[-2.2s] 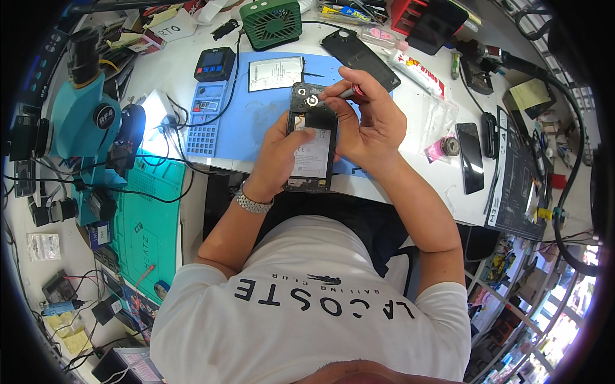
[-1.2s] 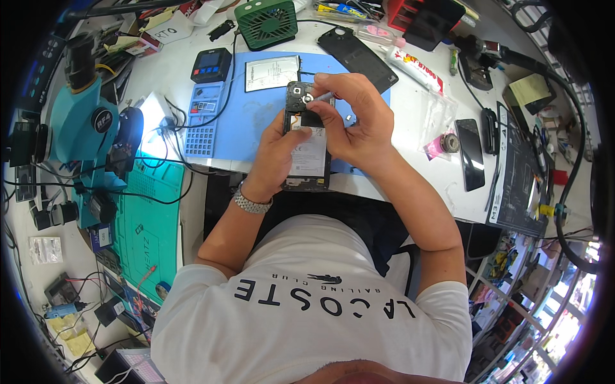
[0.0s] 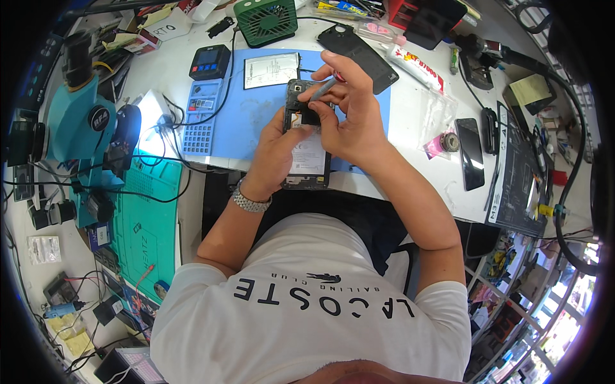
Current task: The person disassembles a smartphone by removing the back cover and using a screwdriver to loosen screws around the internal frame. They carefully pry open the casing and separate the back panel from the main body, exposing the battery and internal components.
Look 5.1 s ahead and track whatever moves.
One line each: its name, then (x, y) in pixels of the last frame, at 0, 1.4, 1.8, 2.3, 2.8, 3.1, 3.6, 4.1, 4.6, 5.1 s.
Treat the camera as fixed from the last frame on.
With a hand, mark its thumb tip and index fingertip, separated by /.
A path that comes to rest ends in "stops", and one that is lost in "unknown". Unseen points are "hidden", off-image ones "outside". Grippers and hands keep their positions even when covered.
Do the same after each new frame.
black smartphone with open back: (307, 134) (257, 99) (259, 99) (259, 100) stops
silver precision screwdriver with red cap: (322, 91) (347, 76) (345, 74) (331, 81) (340, 78) (340, 76) (341, 78) (339, 80) stops
left hand: (307, 126)/(313, 105) (279, 113)/(249, 86) (280, 113)/(251, 86) (280, 114)/(251, 88) (282, 114)/(252, 86) stops
right hand: (312, 105)/(319, 58) (337, 79)/(367, 34) (327, 83)/(356, 44) (323, 90)/(335, 49) (328, 90)/(350, 46) (328, 90)/(353, 46) (328, 88)/(351, 49) (326, 90)/(347, 51) (330, 85)/(335, 57) (340, 83)/(336, 56)

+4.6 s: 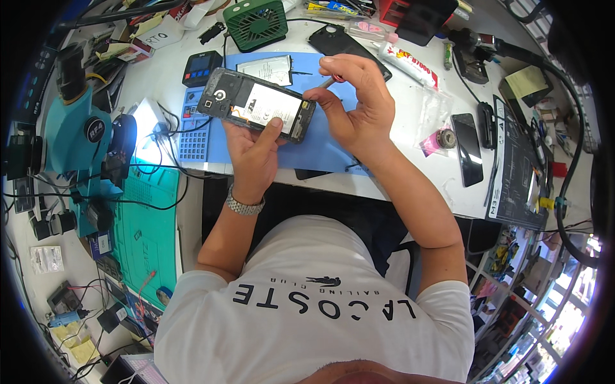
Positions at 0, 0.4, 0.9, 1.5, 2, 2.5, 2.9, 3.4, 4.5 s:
silver precision screwdriver with red cap: (326, 84) (331, 83) (333, 81) (333, 75) (348, 69) (350, 73) (344, 77) (348, 76) (317, 90)
right hand: (323, 86)/(325, 58) (332, 84)/(327, 56) (325, 87)/(332, 52) (321, 87)/(338, 41) (334, 81)/(355, 35) (323, 92)/(344, 41) (328, 96)/(339, 43) (335, 89)/(357, 32) (316, 94)/(316, 62)

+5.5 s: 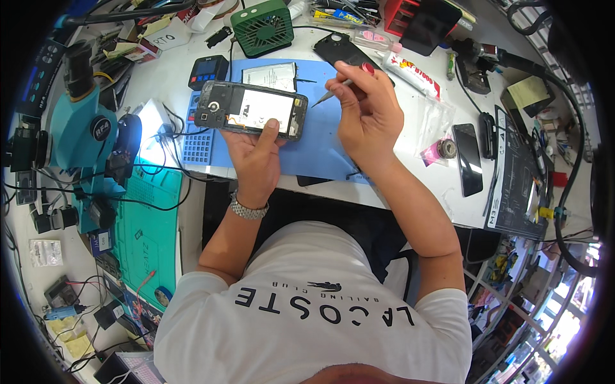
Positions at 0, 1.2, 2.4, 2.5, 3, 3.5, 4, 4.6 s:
silver precision screwdriver with red cap: (339, 86) (331, 95) (323, 102) (324, 101) (326, 102) (325, 106) (320, 104) (328, 104)
right hand: (340, 87)/(341, 63) (324, 98)/(352, 54) (313, 105)/(321, 80) (313, 104)/(321, 79) (314, 104)/(325, 80) (314, 107)/(320, 84) (318, 103)/(310, 82) (316, 109)/(318, 73)

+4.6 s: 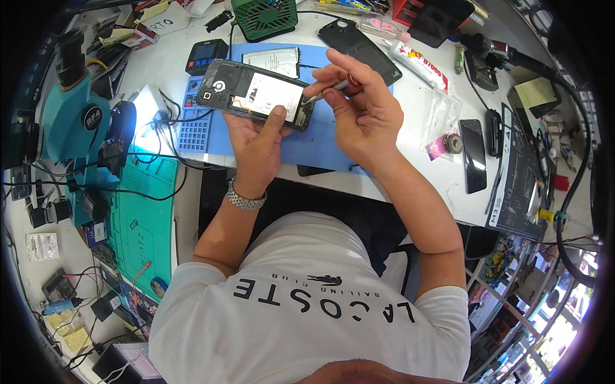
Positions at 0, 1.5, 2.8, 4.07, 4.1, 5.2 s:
silver precision screwdriver with red cap: (332, 90) (353, 70) (317, 96) (314, 97) (315, 98) (309, 103)
left hand: (281, 107)/(246, 82) (270, 107)/(235, 87) stops
right hand: (319, 95)/(323, 58) (341, 91)/(364, 33) (303, 105)/(315, 66) (313, 107)/(307, 71) (310, 110)/(308, 70) (313, 109)/(304, 80)

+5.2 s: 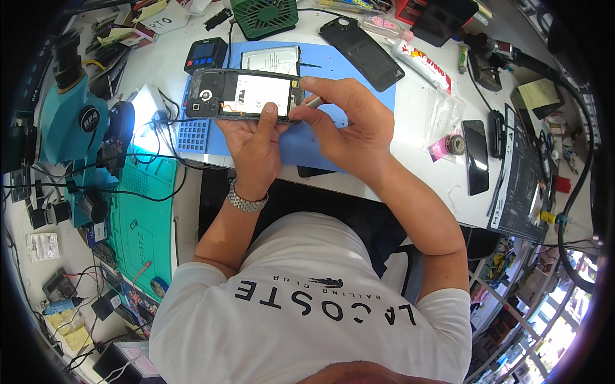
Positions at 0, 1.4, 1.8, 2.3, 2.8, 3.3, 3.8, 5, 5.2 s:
silver precision screwdriver with red cap: (309, 104) (303, 102) (307, 99) (323, 87) (347, 73) (339, 77) (346, 78) (328, 87) (327, 83)
left hand: (271, 106)/(239, 83) (271, 107)/(236, 83) (272, 105)/(236, 82) (273, 106)/(237, 84) (274, 107)/(233, 86) (275, 109)/(235, 88) (277, 112)/(237, 86) (284, 110)/(247, 84) (282, 112)/(246, 85)
right hand: (314, 109)/(304, 80) (302, 116)/(293, 69) (303, 113)/(301, 63) (310, 107)/(332, 47) (328, 94)/(348, 35) (313, 102)/(335, 37) (329, 82)/(375, 37) (324, 93)/(322, 61) (323, 94)/(328, 54)

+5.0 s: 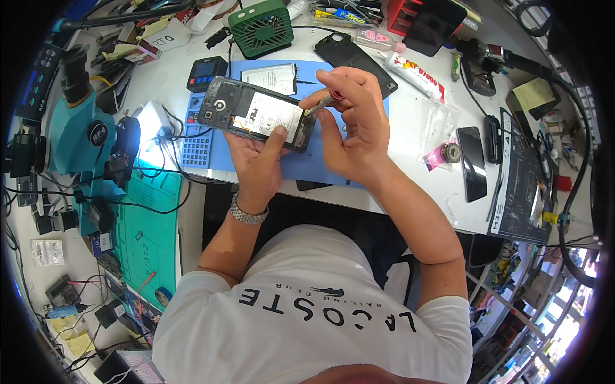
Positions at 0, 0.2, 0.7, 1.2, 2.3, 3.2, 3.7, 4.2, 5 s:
silver precision screwdriver with red cap: (321, 104) (319, 100) (316, 102) (320, 104) (339, 88) (339, 97) (330, 111) stops
left hand: (282, 127)/(246, 102) (280, 128)/(246, 103) (280, 127)/(245, 104) (278, 128)/(245, 103) (276, 129)/(243, 103) (279, 128)/(248, 103) (289, 131)/(258, 103) (290, 131)/(258, 100) (285, 128)/(257, 107)
right hand: (318, 110)/(313, 80) (317, 110)/(318, 73) (316, 110)/(323, 63) (342, 97)/(332, 67) (337, 82)/(358, 57) (328, 101)/(323, 68) (310, 129)/(291, 89) (310, 130)/(301, 88) (327, 111)/(327, 75)

